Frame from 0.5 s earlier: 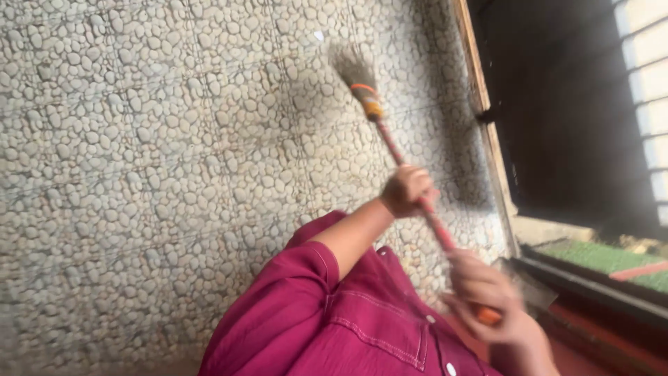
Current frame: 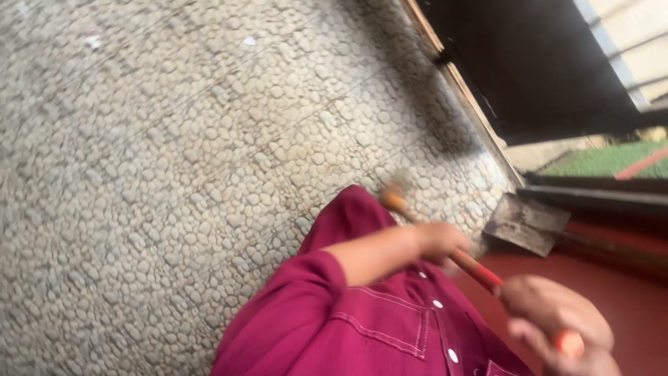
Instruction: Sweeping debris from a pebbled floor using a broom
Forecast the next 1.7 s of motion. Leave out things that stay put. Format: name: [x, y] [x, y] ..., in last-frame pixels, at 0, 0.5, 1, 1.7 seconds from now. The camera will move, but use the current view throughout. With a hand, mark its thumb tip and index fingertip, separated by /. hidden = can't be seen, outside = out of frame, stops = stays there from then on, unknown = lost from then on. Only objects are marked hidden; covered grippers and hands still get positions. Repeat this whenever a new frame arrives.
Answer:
broom with red handle: [449, 249] [494, 232] [492, 206] [518, 162]
left hand: [451, 258]/[453, 254] [485, 249]/[489, 242] [484, 220]/[474, 213] [507, 194]/[500, 191]
right hand: [504, 324]/[505, 313] [638, 362]/[614, 350] [565, 288]/[563, 296] [561, 189]/[569, 201]

